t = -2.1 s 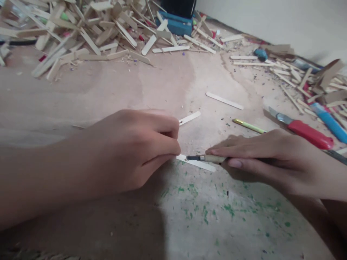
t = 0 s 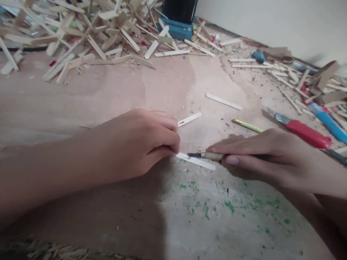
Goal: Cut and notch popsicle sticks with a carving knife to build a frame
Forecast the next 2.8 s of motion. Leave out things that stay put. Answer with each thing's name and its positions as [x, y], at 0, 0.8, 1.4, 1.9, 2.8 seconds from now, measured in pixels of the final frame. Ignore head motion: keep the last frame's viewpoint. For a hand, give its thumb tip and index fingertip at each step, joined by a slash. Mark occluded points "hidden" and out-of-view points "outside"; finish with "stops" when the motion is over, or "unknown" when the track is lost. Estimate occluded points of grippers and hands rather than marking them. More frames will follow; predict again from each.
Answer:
right hand: [221, 163]/[203, 161] [220, 163]/[198, 159] [221, 165]/[201, 161] [219, 164]/[199, 160] [222, 156]/[205, 149]

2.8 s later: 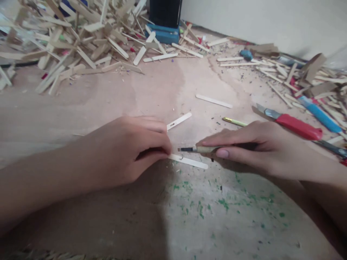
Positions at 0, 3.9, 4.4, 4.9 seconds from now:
wooden-handled carving knife: [209, 150] hidden hidden [214, 137]

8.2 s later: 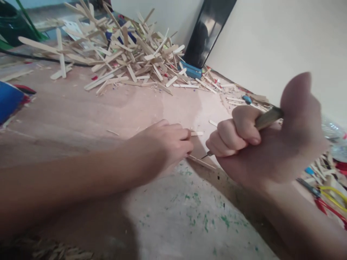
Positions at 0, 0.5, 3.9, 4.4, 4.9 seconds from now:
wooden-handled carving knife: [260, 122] [250, 129] hidden hidden [247, 137]
left hand: [184, 148]/[181, 158] [184, 150]/[183, 157] [175, 156]/[181, 155] stops
right hand: [279, 57]/[265, 145] [258, 81]/[259, 145] unknown

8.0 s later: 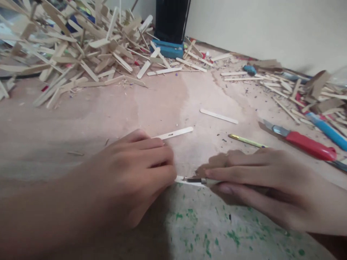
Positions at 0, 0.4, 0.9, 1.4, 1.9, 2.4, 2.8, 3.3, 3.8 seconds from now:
wooden-handled carving knife: [214, 183] [210, 185] [210, 185] [220, 179] [221, 169] [214, 171] [216, 168] [213, 167] [212, 170]
notched popsicle stick: [187, 181] [186, 181] [185, 179] [189, 181] [190, 170] [185, 171] [183, 167] stops
left hand: [164, 169]/[168, 185] [163, 166]/[168, 189] [163, 166]/[159, 193] [163, 172]/[172, 186] [174, 162]/[173, 175] [165, 166]/[166, 182] [164, 162]/[171, 173] [163, 159]/[169, 175] [161, 158]/[163, 180]
right hand: [221, 185]/[189, 182] [223, 194]/[189, 181] [219, 194]/[191, 184] [222, 183]/[200, 175] [223, 172]/[203, 164] [219, 176]/[195, 171] [223, 173]/[200, 166] [220, 173]/[195, 166] [219, 171]/[200, 171]

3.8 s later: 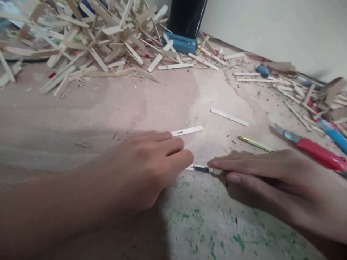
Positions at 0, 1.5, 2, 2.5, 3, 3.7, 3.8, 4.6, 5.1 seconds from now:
wooden-handled carving knife: [221, 173] [218, 172] [220, 168] [228, 161] [226, 166] [221, 175] [220, 175] [221, 177] [217, 180]
notched popsicle stick: [193, 168] [193, 168] [195, 168] [195, 176] [194, 170] stops
left hand: [169, 156]/[171, 178] [170, 156]/[169, 176] [174, 158]/[170, 177] [182, 167]/[174, 175] [179, 159]/[176, 166] [173, 160]/[172, 178] [171, 160]/[170, 180] [173, 163]/[174, 177] [169, 163]/[170, 177]
right hand: [230, 173]/[208, 172] [222, 175]/[201, 169] [220, 171]/[202, 167] [228, 163]/[211, 159] [227, 169]/[208, 162] [226, 179]/[203, 177] [224, 177]/[201, 178] [235, 181]/[206, 174] [236, 188]/[207, 175]

